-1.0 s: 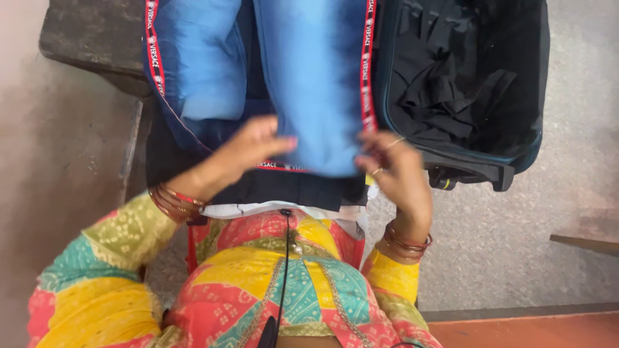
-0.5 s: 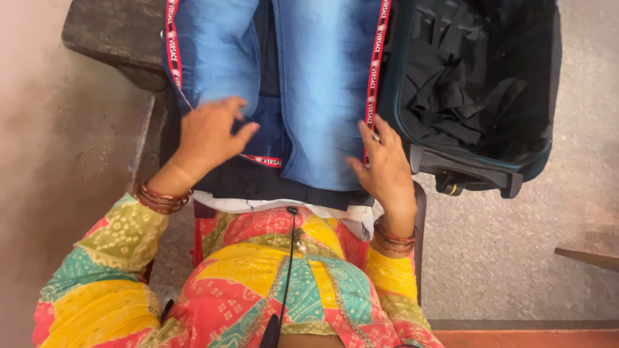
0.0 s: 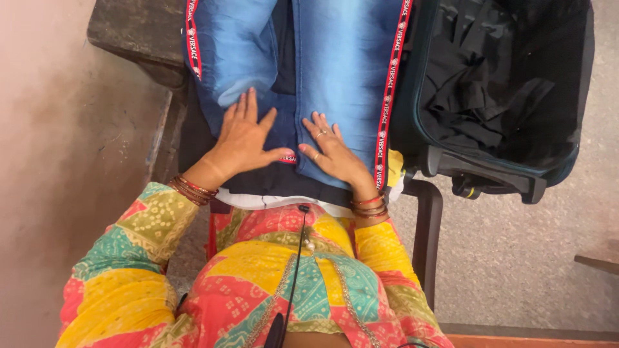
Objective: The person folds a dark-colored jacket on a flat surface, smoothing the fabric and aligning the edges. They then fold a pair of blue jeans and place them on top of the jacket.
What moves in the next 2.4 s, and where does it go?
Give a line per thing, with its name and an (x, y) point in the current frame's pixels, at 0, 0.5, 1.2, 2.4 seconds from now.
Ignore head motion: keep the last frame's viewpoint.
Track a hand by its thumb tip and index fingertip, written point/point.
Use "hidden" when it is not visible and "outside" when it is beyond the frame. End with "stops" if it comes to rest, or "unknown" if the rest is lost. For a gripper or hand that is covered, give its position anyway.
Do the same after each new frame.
blue jeans with red side stripes: (314, 82) (313, 76) (313, 73) (334, 91)
left hand: (287, 154)/(271, 109) (275, 135)/(276, 133) (166, 146)/(181, 151) (309, 83)/(297, 81)
right hand: (302, 149)/(305, 121) (361, 114)/(342, 111) (271, 72)/(264, 73) (378, 94)/(381, 81)

